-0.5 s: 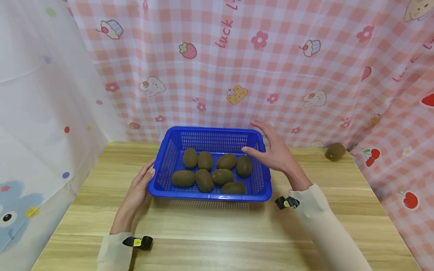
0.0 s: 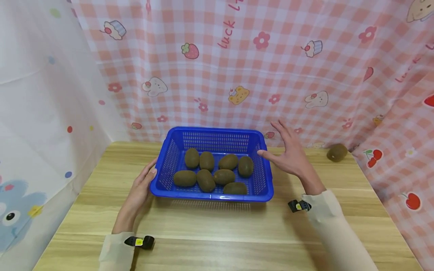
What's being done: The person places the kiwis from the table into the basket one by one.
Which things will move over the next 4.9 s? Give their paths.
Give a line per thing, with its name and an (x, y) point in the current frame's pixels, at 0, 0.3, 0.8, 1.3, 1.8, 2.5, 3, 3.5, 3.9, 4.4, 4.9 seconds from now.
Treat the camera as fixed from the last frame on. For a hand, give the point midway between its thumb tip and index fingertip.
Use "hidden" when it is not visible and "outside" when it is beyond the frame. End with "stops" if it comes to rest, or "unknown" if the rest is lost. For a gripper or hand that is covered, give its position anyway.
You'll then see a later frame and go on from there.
brown kiwi: (337, 153) (337, 153) (337, 153) (337, 153) (337, 153) (337, 152) (336, 152) (337, 152) (333, 150) (327, 151) (319, 149)
right hand: (262, 137) (274, 136) (296, 134) (314, 137) (325, 142) (329, 148) (330, 149) (331, 149) (328, 147) (322, 147) (315, 146)

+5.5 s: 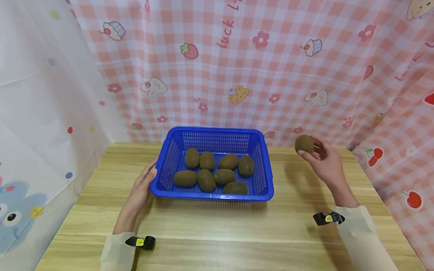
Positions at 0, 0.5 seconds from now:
brown kiwi: (304, 145) (289, 145)
right hand: (301, 142) (287, 143)

